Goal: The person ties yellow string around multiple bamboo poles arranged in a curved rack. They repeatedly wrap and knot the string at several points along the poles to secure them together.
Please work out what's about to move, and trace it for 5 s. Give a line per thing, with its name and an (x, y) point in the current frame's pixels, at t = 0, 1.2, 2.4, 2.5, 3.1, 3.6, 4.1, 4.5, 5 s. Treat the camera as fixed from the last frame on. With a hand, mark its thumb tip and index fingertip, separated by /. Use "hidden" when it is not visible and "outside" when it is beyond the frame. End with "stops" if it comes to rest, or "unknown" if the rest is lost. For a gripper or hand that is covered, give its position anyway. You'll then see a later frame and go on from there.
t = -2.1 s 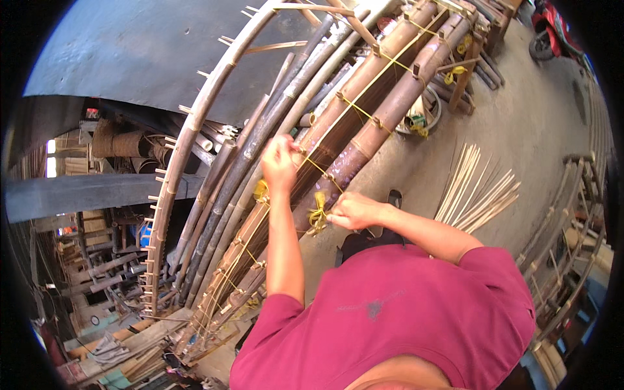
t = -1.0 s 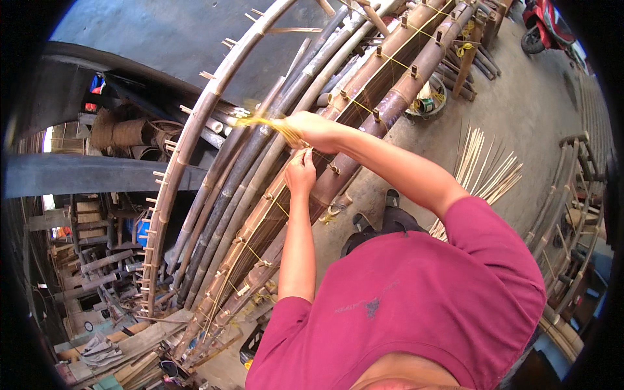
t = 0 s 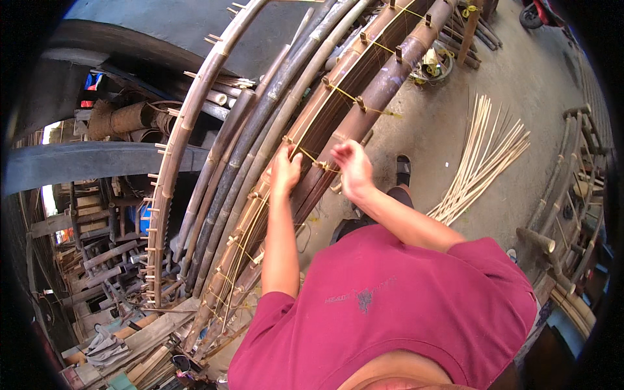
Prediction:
yellow string bundle: (331, 171) (320, 216) hidden hidden (341, 198) hidden hidden hidden hidden
yellow string bundle: hidden hidden (221, 219) (230, 220) (300, 264) hidden hidden hidden hidden
yellow string bundle: hidden hidden hidden hidden hidden hidden (273, 256) (233, 285) (224, 288)
left hand: (297, 153)/(294, 152) (292, 145)/(292, 143) (266, 193)/(266, 187) (265, 193)/(266, 188) (245, 169)/(242, 164) (236, 268)/(236, 264) (250, 240)/(244, 234) (243, 237)/(244, 229) (233, 240)/(237, 238)
right hand: (341, 147)/(329, 151) (327, 209)/(341, 208) (230, 193)/(244, 193) (224, 196)/(239, 204) (304, 253)/(313, 251) (286, 278)/(287, 267) (260, 262)/(256, 266) (223, 237)/(234, 225) (253, 307)/(269, 301)

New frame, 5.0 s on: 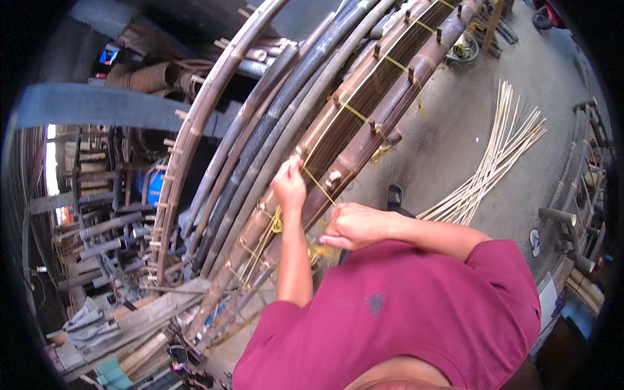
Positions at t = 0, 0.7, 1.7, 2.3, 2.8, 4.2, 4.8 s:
yellow string bundle: (277, 222) (279, 122) hidden hidden hidden hidden hidden
yellow string bundle: hidden hidden hidden (313, 220) (171, 245) hidden hidden
yellow string bundle: hidden hidden hidden hidden hidden (216, 252) (257, 297)
left hand: (294, 161)/(298, 160) (272, 141)/(268, 142) (276, 208)/(279, 209) (250, 185)/(246, 183) (261, 247)/(258, 238) (253, 271)/(249, 264) (234, 265)/(240, 265)
right hand: (325, 243)/(345, 236) (335, 227)/(330, 219) (294, 259)/(310, 253) (317, 229)/(306, 233) (207, 258)/(216, 259) (231, 276)/(235, 277) (259, 303)/(270, 298)

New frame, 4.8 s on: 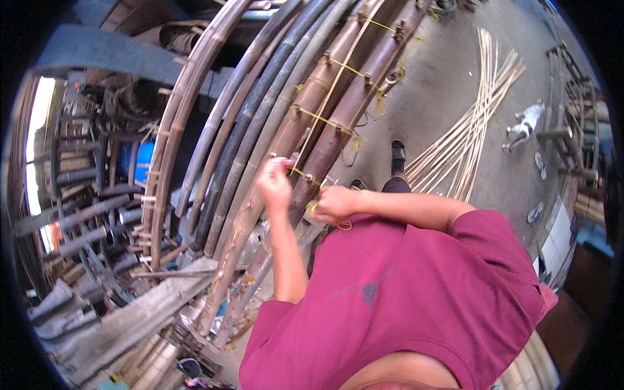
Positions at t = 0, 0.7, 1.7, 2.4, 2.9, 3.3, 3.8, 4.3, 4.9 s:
thin bamboo strip: hidden hidden (470, 143) hidden outside outside hidden outside outside
left hand: (279, 161)/(287, 161) (319, 43)/(309, 41) (463, 136)/(460, 131) (483, 39)/(478, 34) outside/(400, 8) (368, 9)/(361, 17) outside outside outside
right hand: (317, 219)/(329, 211) (394, 157)/(396, 160) (471, 143)/(471, 148) (521, 30)/(513, 30) outside (437, 1)/(433, 7) outside outside outside

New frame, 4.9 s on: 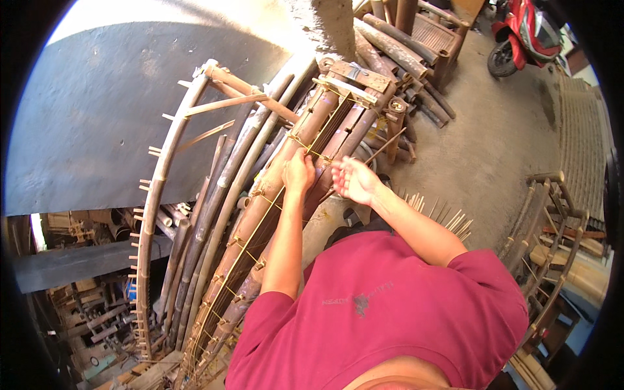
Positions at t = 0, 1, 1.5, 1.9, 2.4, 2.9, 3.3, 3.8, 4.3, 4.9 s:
thin bamboo strip: (263, 216) (248, 236) (281, 194) (287, 177) (270, 203) (270, 203) (236, 259) (240, 256) (240, 256) (218, 291)
yellow string bundle: (320, 156) (265, 108) hidden hidden hidden hidden hidden hidden hidden hidden
yellow string bundle: hidden hidden (396, 107) (284, 122) (273, 60) (320, 72) (320, 72) (320, 72) hidden hidden
yellow string bundle: hidden hidden hidden hidden hidden hidden (163, 192) (289, 215) hidden hidden
left hand: (308, 156)/(305, 151) (265, 109)/(272, 112) (346, 113)/(334, 110) (343, 105)/(340, 108) (292, 64)/(300, 65) (243, 165)/(238, 163) (276, 199)/(274, 197) (265, 199)/(271, 199) (226, 203)/(225, 197) (238, 245)/(240, 239)
right hand: (344, 160)/(338, 166) (347, 202)/(355, 198) (391, 101)/(386, 101) (305, 94)/(312, 96) (380, 143)/(392, 145) (330, 218)/(324, 231) (217, 219)/(218, 220) (299, 247)/(312, 247) (284, 285)/(280, 282) (205, 251)/(217, 258)

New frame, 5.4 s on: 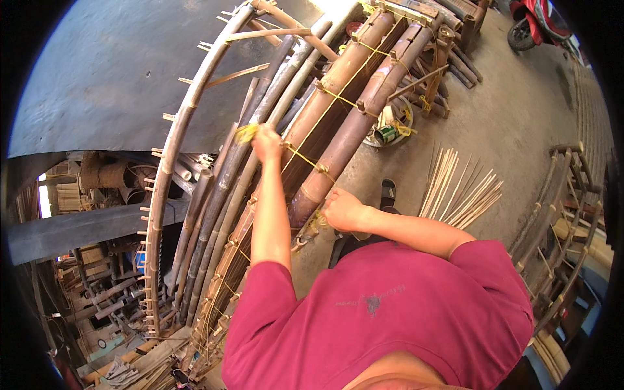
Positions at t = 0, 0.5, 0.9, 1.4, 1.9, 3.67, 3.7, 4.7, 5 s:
thin bamboo strip: (304, 139) (280, 175) (237, 245) (281, 172) (249, 222) (212, 285) (213, 287) (210, 292) (210, 292)
yellow string bundle: hidden (293, 175) (252, 208) (283, 257) hidden hidden hidden hidden hidden
left hand: (268, 126)/(267, 125) (272, 202)/(266, 194) (262, 199)/(261, 195) (249, 165)/(251, 164) (248, 233)/(247, 229) (225, 262)/(226, 255) (224, 262)/(226, 255) (181, 282)/(179, 276) (208, 291)/(203, 283)
right hand: (331, 218)/(334, 214) (268, 208)/(264, 215) (225, 209)/(245, 220) (298, 256)/(301, 251) (243, 248)/(237, 253) (199, 263)/(212, 260) (201, 262)/(214, 260) (240, 321)/(241, 317) (228, 299)/(224, 302)

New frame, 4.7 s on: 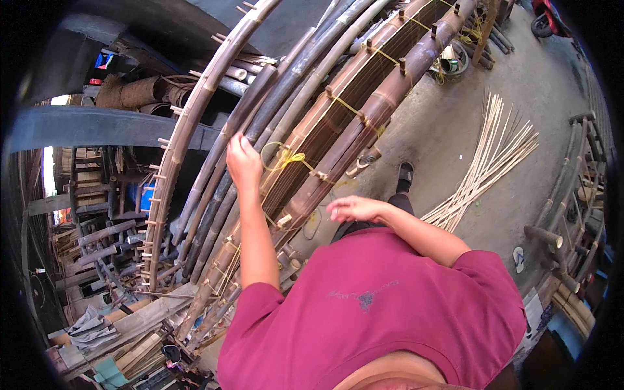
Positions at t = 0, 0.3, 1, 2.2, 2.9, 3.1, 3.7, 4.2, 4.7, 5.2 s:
thin bamboo strip: (307, 139) (307, 139) (316, 121) (278, 181) (275, 182) (270, 187) (270, 187) (255, 216) (252, 227) (252, 227)
yellow string bundle: hidden (371, 128) (240, 220) hidden hidden hidden hidden hidden hidden hidden
yellow string bundle: hidden hidden hidden hidden hidden hidden hidden (228, 308) (219, 284) hidden
left hand: (245, 138)/(241, 133) (283, 165)/(273, 155) (287, 158)/(286, 155) (252, 203)/(249, 198) (264, 202)/(265, 200) (251, 207)/(255, 203) (222, 204)/(219, 198) (243, 241)/(244, 237) (236, 246)/(242, 247) (214, 215)/(218, 213)
right hand: (334, 214)/(329, 214) (342, 142)/(334, 149) (249, 159)/(269, 145) (295, 234)/(288, 238) (266, 254)/(278, 251) (291, 270)/(304, 266) (278, 289)/(270, 279) (186, 269)/(194, 260) (264, 290)/(277, 286) (262, 300)/(259, 293)

